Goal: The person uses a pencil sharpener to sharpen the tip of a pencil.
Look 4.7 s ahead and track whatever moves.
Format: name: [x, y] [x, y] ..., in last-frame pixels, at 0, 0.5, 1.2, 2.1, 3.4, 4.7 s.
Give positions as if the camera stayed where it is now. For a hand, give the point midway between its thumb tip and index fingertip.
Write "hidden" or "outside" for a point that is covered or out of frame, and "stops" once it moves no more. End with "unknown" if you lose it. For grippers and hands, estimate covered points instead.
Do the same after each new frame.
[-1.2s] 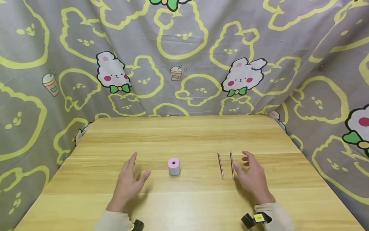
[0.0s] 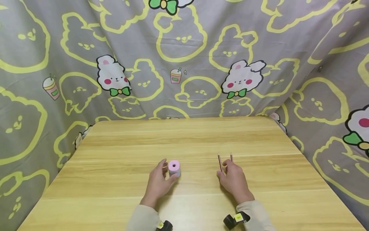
blue and pink pencil sharpener: [174, 169] [174, 169] [174, 169] [175, 170] [172, 173] [178, 176]
red striped pencil: [221, 167] [222, 168] [220, 168] [222, 163] [209, 169] [199, 173]
left hand: [171, 168] [175, 169] [175, 170] [176, 171] [176, 173] [182, 178]
right hand: [221, 170] [222, 172] [223, 176] [230, 173] [217, 171] [208, 176]

